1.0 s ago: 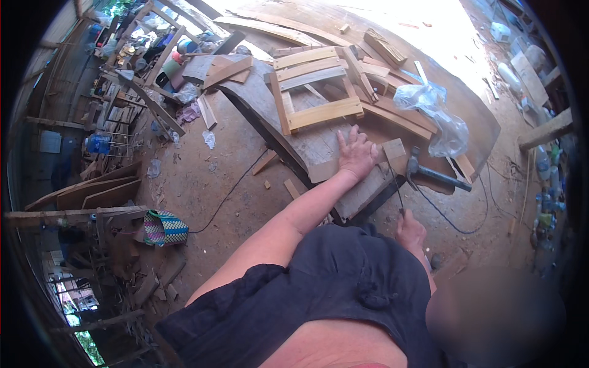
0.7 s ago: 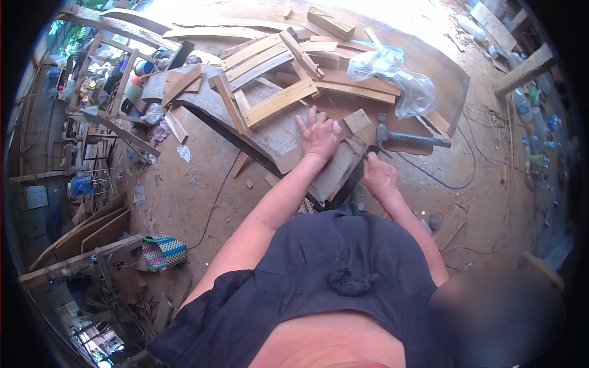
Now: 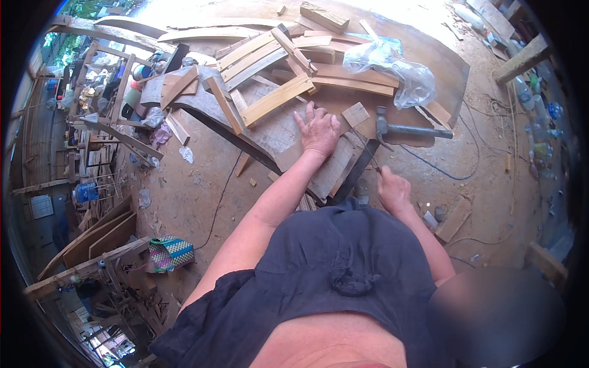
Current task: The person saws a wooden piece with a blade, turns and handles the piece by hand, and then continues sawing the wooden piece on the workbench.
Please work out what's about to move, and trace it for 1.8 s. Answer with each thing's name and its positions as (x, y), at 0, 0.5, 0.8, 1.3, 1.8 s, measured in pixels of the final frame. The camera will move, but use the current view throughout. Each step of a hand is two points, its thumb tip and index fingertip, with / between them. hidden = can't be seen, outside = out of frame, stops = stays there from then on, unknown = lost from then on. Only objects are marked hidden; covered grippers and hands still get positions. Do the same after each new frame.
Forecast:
thin dark saw blade: (367, 152) (368, 152) (366, 149) (381, 150) (390, 151)
left hand: (334, 120)/(330, 118) (335, 120)/(331, 118) (334, 120)/(330, 119) (343, 117)/(340, 119) (350, 117)/(347, 120)
right hand: (380, 174)/(382, 174) (378, 172)/(381, 172) (378, 171)/(379, 169) (387, 169)/(388, 160) (393, 171)/(395, 166)

